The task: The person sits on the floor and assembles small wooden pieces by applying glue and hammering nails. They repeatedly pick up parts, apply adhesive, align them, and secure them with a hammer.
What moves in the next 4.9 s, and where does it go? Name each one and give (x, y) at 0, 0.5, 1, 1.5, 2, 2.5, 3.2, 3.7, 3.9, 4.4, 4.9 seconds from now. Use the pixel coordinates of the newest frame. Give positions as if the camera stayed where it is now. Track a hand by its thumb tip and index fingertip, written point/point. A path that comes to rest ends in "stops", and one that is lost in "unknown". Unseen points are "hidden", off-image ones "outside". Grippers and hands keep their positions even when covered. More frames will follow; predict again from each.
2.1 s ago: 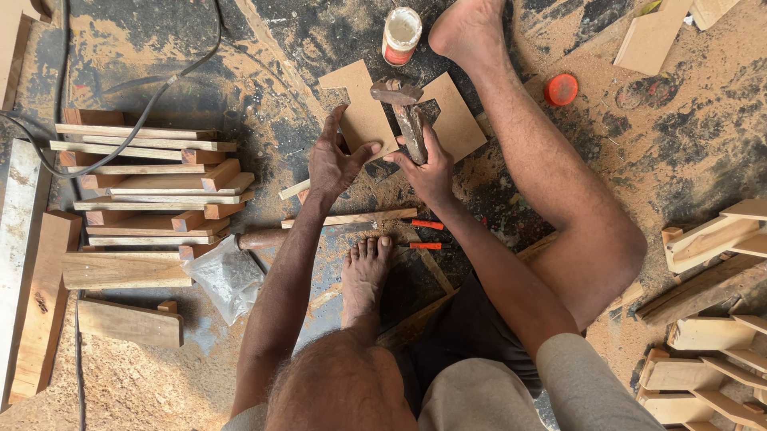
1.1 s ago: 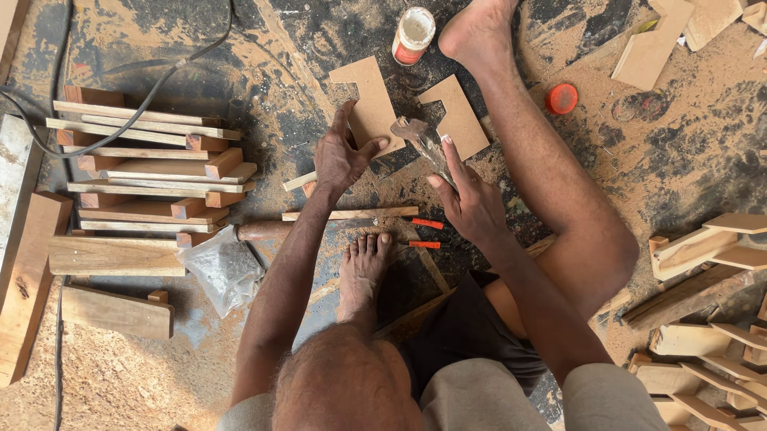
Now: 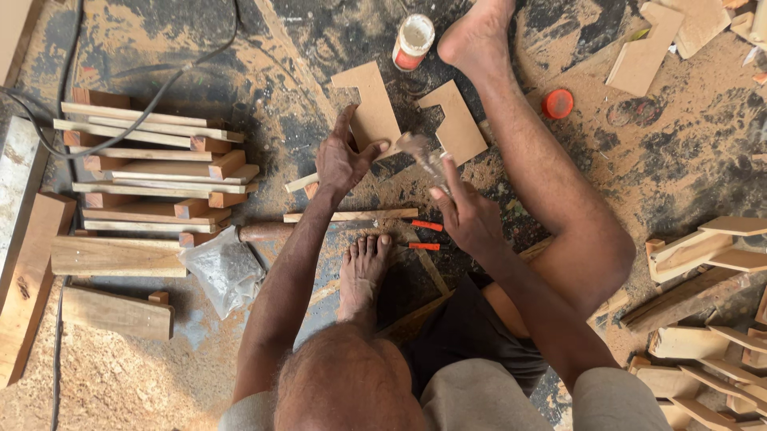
hammer with wooden handle: (428, 158) (457, 161) (417, 164) (446, 157) (441, 162) (428, 162) (447, 159) (435, 162) (442, 161) (450, 132) (438, 111)
notched panel joined to wooden plank: (374, 110) (378, 111) (378, 110) (380, 110) (382, 109) (383, 107) (387, 108) (392, 108) (394, 109) (394, 115) (397, 120)
left hand: (395, 141)/(355, 92) (398, 146)/(356, 98) (398, 141)/(357, 93) (400, 143)/(359, 93) (399, 143)/(360, 94) (404, 139)/(360, 88) (406, 142)/(366, 94) (411, 141)/(371, 88) (410, 142)/(373, 89) (412, 164)/(365, 96) (402, 172)/(377, 101)
right hand: (437, 191)/(446, 158) (450, 188)/(464, 156) (438, 196)/(444, 163) (447, 188)/(462, 155) (447, 191)/(462, 158) (443, 193)/(452, 159) (452, 192)/(465, 156) (455, 191)/(465, 155) (453, 196)/(464, 158) (440, 166)/(468, 124) (414, 141)/(450, 94)

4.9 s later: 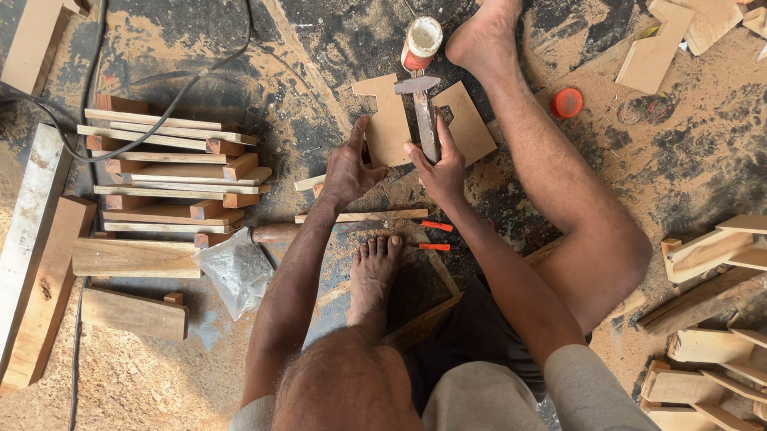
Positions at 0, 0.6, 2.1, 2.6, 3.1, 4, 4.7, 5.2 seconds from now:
hammer with wooden handle: (423, 111) (425, 122) (424, 123) (421, 122) (422, 124) (421, 177) (430, 177) (428, 172)
left hand: (393, 169)/(369, 103) (381, 170)/(349, 122) (355, 213)/(360, 208) (383, 166)/(381, 162) (385, 167)/(385, 164) (383, 172)/(377, 162) (390, 169)/(382, 160) (392, 173)/(384, 161)
right hand: (402, 139)/(434, 95) (408, 151)/(436, 112) (411, 151)/(439, 115) (408, 150)/(436, 114) (409, 150)/(437, 114) (430, 202)/(436, 168) (441, 203)/(449, 170) (443, 200)/(450, 167)

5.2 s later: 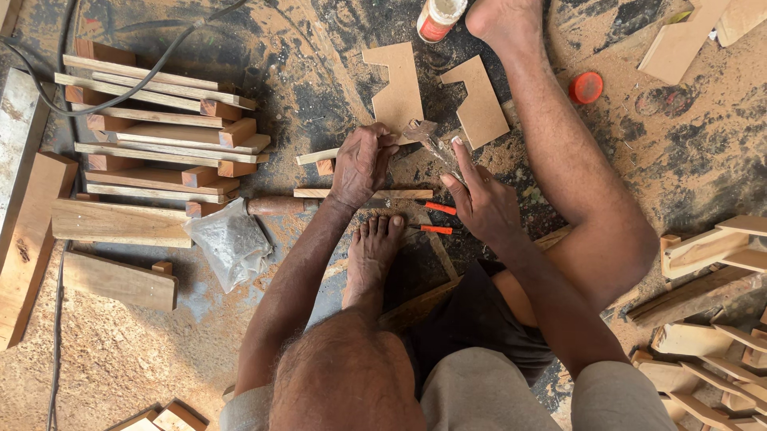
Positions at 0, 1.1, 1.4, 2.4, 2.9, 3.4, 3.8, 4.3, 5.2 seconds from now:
hammer with wooden handle: (434, 145) (424, 152) (442, 99) (433, 102) (450, 133) (440, 151) (425, 156) (426, 157) (464, 162)
left hand: (395, 144)/(388, 129) (395, 148)/(390, 134) (395, 150)/(391, 131) (403, 154)/(392, 75) (397, 154)/(385, 78) (396, 154)/(385, 79) (400, 154)/(387, 77) (402, 154)/(387, 81) (406, 157)/(393, 83)
right hand: (448, 176)/(458, 141) (440, 185)/(451, 147) (423, 140)/(463, 93) (416, 129)/(450, 85) (451, 167)/(473, 132) (448, 183)/(461, 149) (446, 178)/(457, 144) (440, 187)/(444, 150) (452, 184)/(469, 153)

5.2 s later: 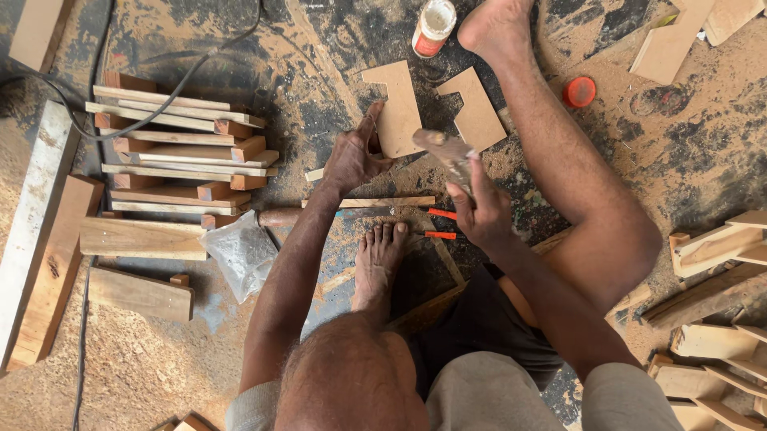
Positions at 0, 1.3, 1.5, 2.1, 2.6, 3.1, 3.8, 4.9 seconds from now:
hammer with wooden handle: (451, 157) (435, 157) (426, 162) (442, 159) (431, 166) (453, 169) (431, 170) (485, 154)
notched panel joined to wooden plank: (398, 110) (402, 112) (402, 112) (404, 114) (404, 113) (404, 115) (406, 115) (383, 119)
left hand: (399, 159)/(383, 89) (401, 161)/(387, 91) (401, 162)/(387, 92) (398, 168)/(385, 97) (399, 172)/(385, 97) (401, 167)/(382, 93) (401, 168)/(387, 94) (392, 151)/(365, 101)
right hand: (441, 179)/(454, 148) (446, 183)/(451, 150) (445, 181)/(452, 147) (449, 186)/(461, 150) (443, 191)/(447, 158) (450, 186)/(460, 156) (449, 186)/(457, 155) (484, 169)/(512, 145)

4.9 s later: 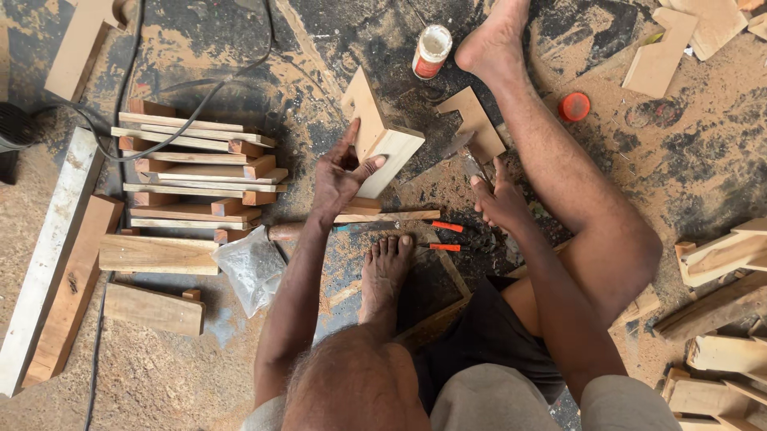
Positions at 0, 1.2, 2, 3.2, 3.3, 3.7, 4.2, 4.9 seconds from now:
hammer with wooden handle: (472, 163) (523, 193) stops
open glue jar with orange label: (430, 51) (430, 51) (430, 51) (430, 51) (430, 51) (430, 51) (449, 50) (415, 221)
notched panel joined to wooden plank: (376, 134) (357, 176) (350, 175) (405, 130) (406, 129) (420, 140) stops
left hand: (384, 162)/(358, 117) (360, 201)/(349, 187) (350, 192)/(340, 184) (400, 138)/(396, 129) (405, 137)/(396, 126) (373, 154)/(374, 114) (361, 162)/(335, 128) (438, 254)/(418, 213)
right hand: (475, 178)/(501, 156) (417, 174)/(398, 139) (398, 174)/(393, 127) (493, 110)/(532, 76) (488, 107)/(530, 69) (452, 54)/outside (436, 42)/outside (458, 292)/(466, 267)

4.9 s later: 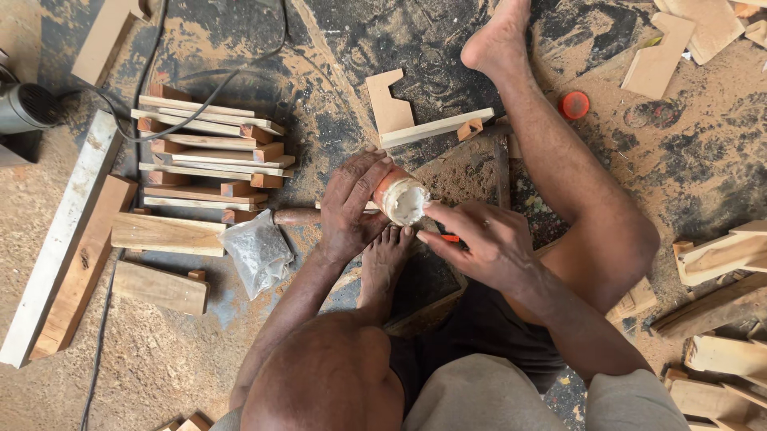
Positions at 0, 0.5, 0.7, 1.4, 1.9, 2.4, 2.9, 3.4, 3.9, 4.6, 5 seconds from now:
open glue jar with orange label: (399, 195) (421, 215) (425, 217) (419, 211) (403, 195) (359, 172) (370, 177) (365, 179) (364, 185) stops
left hand: (409, 206)/(389, 160) (423, 236)/(426, 209) (425, 239)/(432, 211) (427, 229)/(420, 195) (416, 210)/(395, 173) (376, 172)/(350, 146) (388, 171)/(363, 145) (388, 173)/(363, 148) stops
right hand: (423, 234)/(428, 204) (420, 273)/(441, 252) (418, 278)/(450, 265) (421, 284)/(431, 237) (472, 244)/(445, 204) (408, 179)/(416, 139) (415, 170)/(423, 128) (397, 183)/(407, 135) (420, 183)/(431, 134) (425, 181)/(434, 128) (417, 191)/(433, 140)

